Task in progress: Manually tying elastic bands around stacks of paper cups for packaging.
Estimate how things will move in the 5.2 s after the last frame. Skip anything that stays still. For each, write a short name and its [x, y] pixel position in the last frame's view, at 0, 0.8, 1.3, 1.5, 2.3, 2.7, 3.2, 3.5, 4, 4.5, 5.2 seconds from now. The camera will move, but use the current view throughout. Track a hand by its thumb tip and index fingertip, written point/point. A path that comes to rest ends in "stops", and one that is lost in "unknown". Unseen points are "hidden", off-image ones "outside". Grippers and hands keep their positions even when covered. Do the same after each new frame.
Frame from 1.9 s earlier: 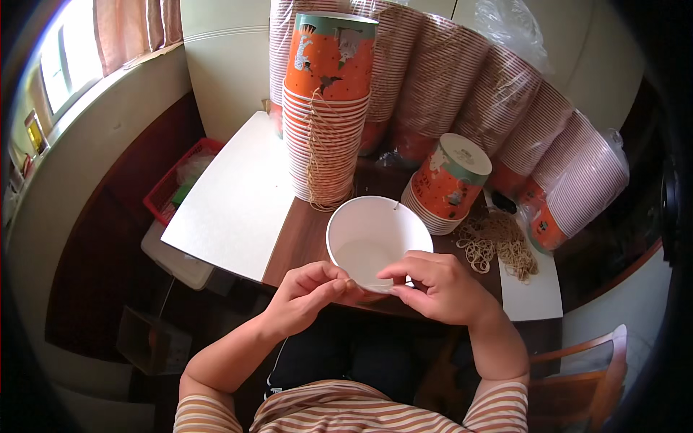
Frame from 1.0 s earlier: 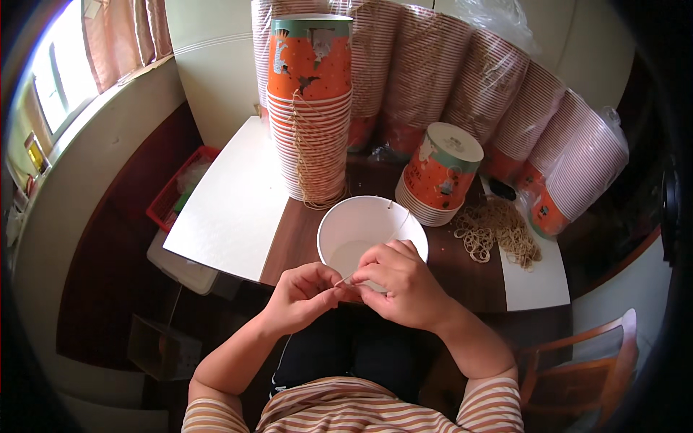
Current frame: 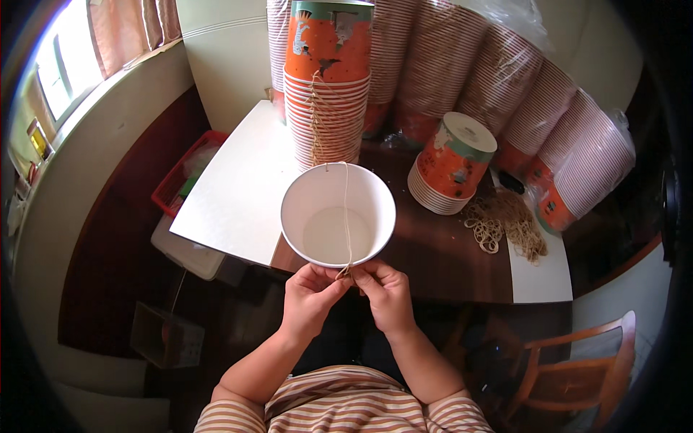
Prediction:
orange paper cup with white inside: [338, 218] [334, 220] [331, 219] [332, 219] [333, 218] [330, 217] [328, 215] [329, 213] [320, 217] [316, 216] [346, 210]
tan string: [348, 236] [340, 235] [340, 235] [342, 235] [340, 235] [336, 234] [327, 235] [324, 235] [318, 238] [304, 247] [304, 241]
left hand: [346, 279]/[340, 275] [341, 278]/[338, 270] [342, 280]/[344, 274] [339, 283]/[342, 276] [333, 277]/[333, 276] [339, 284]/[337, 281] [324, 290]/[333, 280] [323, 280]/[332, 266] [333, 299]/[339, 295] [312, 303]/[312, 304] [337, 274]/[340, 263]
right hand: [355, 271]/[353, 268] [361, 269]/[352, 265] [357, 272]/[349, 267] [357, 270]/[350, 265] [353, 266]/[355, 264] [356, 265]/[358, 260] [339, 271]/[331, 266] [338, 270]/[330, 264] [349, 262]/[341, 262] [358, 250]/[352, 249] [352, 260]/[345, 255]

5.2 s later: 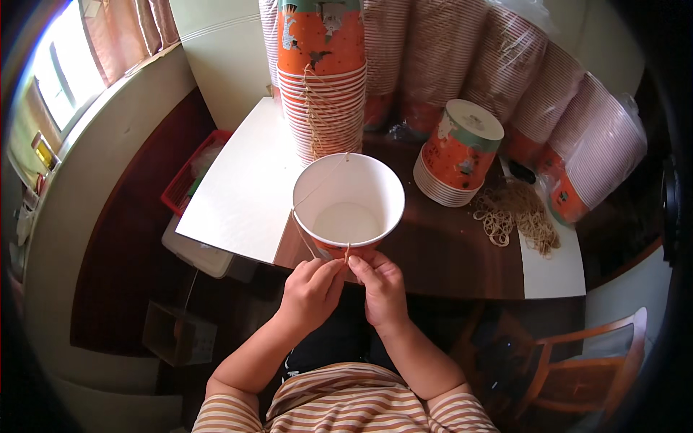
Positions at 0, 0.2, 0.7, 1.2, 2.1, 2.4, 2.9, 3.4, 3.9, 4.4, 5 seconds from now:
orange paper cup with white inside: [348, 206] [352, 207] [349, 206] [348, 199] [359, 232] [377, 230] [395, 214] [393, 237] [397, 247] [398, 245] [373, 241]
tan string: [304, 239] [304, 239] [309, 240] [311, 230] [329, 224] [388, 211] [393, 278] [379, 315] hidden hidden hidden
left hand: [340, 272]/[341, 260] [342, 274]/[343, 263] [344, 276]/[348, 268] [346, 274]/[346, 267] [309, 213]/[316, 191] [344, 258]/[342, 207] [381, 323]/[388, 302] [327, 263]/[343, 248] [347, 292]/[357, 283] [348, 289]/[353, 278] [311, 273]/[323, 262]
right hand: [354, 258]/[347, 252] [348, 263]/[344, 258] [351, 252]/[347, 251] [350, 239]/[343, 245] [415, 231]/[399, 227] [440, 245]/[432, 243] [452, 252]/[452, 249] [447, 256]/[426, 244] [427, 266]/[412, 248] [425, 265]/[410, 249] [435, 271]/[419, 260]

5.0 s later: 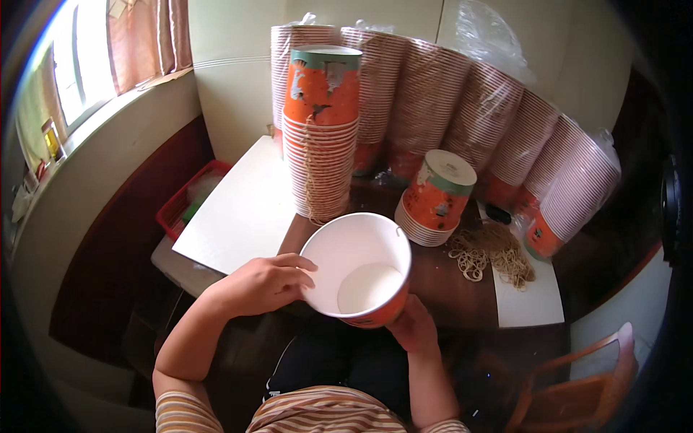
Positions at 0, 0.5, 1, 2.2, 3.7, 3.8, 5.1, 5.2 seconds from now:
orange paper cup with white inside: [356, 270] [353, 270] [354, 256] [331, 64] [320, 86] [320, 86] [326, 81] [326, 81]
tan string: hidden [341, 302] [343, 293] [314, 125] [310, 135] stops
short stack of orange paper cups: [428, 223] [428, 223] [428, 223] [428, 223] [428, 223] [428, 223] [430, 208] [426, 207]
left hand: [301, 292]/[312, 282] [344, 271]/[341, 266] [344, 268]/[340, 263] [305, 192]/[295, 178] unknown
right hand: [411, 300]/[397, 290] [376, 314]/[379, 314] [380, 300]/[388, 293] [354, 32]/[356, 27] [318, 54]/[330, 48] [317, 54]/[329, 48] [453, 166]/[460, 163] [453, 162]/[460, 160]

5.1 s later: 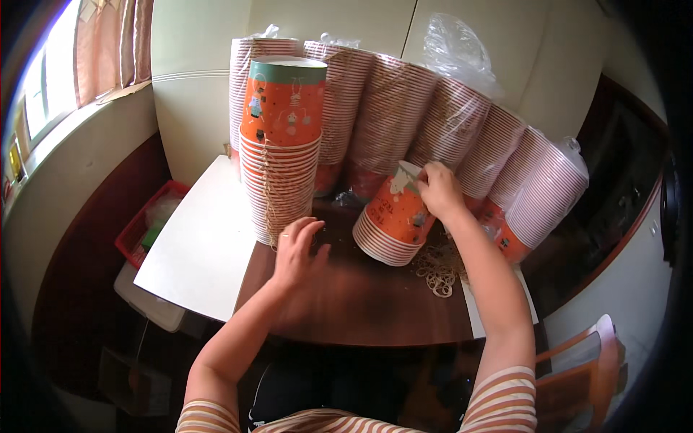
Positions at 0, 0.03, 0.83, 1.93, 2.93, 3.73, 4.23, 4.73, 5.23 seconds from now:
orange paper cup with white inside: [403, 202] [402, 202] [400, 192] [459, 123] [351, 279] stops
short stack of orange paper cups: [392, 228] [389, 228] [392, 247] [392, 218] stops
tan string: hidden hidden hidden hidden hidden [440, 257] [480, 204] [489, 258] [412, 342]
left hand: [321, 245]/[315, 221] [331, 247]/[323, 221] [373, 224]/[374, 224] [366, 232]/[365, 242] [310, 278]/[305, 251] [294, 303]/[294, 294] [297, 311]/[300, 303] [365, 351]/[370, 332] [402, 361]/[396, 356]
right hand: [416, 186]/[423, 183] [415, 182]/[423, 179] [410, 166]/[416, 166] [510, 113]/[511, 117] [436, 288]/[437, 285] [428, 261]/[426, 254] [501, 159]/[496, 166] [487, 251]/[489, 259] [421, 329]/[421, 338]

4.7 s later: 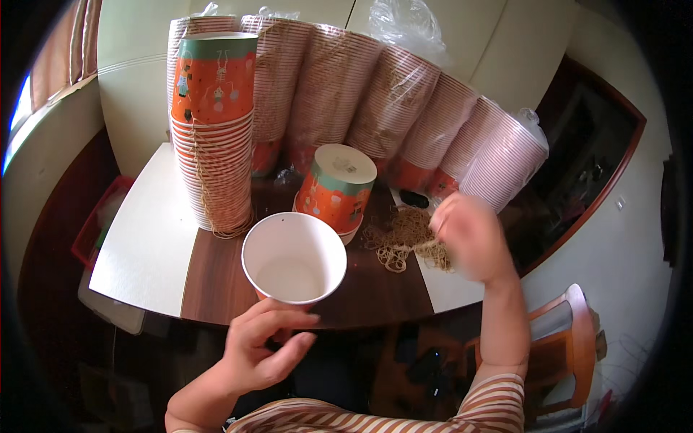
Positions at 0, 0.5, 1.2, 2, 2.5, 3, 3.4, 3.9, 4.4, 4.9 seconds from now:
orange paper cup with white inside: [293, 260] [293, 260] [293, 260] [293, 260] [293, 260] [293, 260] [293, 260] [293, 260] [293, 260] [304, 278]
tan string: [440, 227] [362, 323] [328, 335] [318, 373] [312, 377] [313, 375] [317, 367] [315, 358] [337, 299] [338, 318]
left hand: [310, 337]/[311, 316] [354, 344]/[348, 339] [318, 364]/[319, 375] [300, 357]/[314, 366] [307, 368]/[311, 371] [306, 371]/[307, 371] [310, 374]/[312, 367] [303, 366]/[309, 356] [278, 223]/[280, 206] [257, 253]/[261, 256]
right hand: [436, 220]/[440, 229] [370, 309]/[371, 319] [343, 371]/[343, 343] [321, 366]/[321, 360] [319, 366]/[319, 363] [317, 369]/[317, 363] [321, 371]/[322, 363] [320, 361]/[323, 353] [306, 247]/[308, 244] [280, 248]/[281, 247]

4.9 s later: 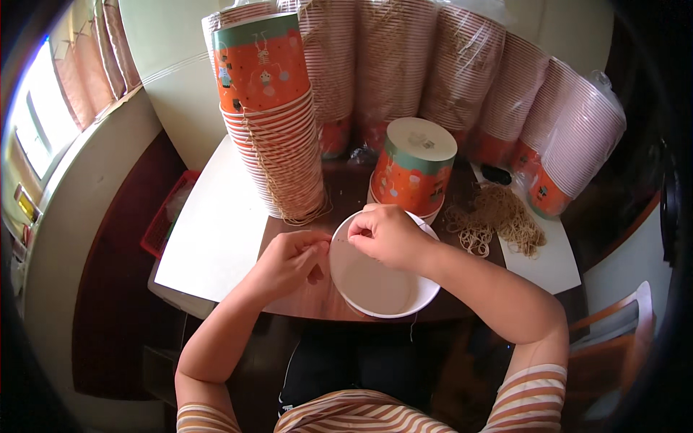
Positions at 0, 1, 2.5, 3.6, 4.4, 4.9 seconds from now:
orange paper cup with white inside: [381, 271] [383, 273] [384, 260] [376, 259] [324, 250] [319, 251]
tan string: [415, 314] [415, 230] [352, 308] [346, 311] [336, 310] [335, 309]
left hand: [330, 244]/[336, 246] [332, 244]/[338, 241] [341, 335]/[340, 326] [338, 318]/[341, 314] [330, 314]/[333, 318] [332, 314]/[334, 319]
right hand: [356, 237]/[357, 236] [347, 238]/[345, 238] [348, 328]/[351, 322] [357, 326]/[359, 319] [341, 308]/[336, 302] [341, 307]/[335, 305]

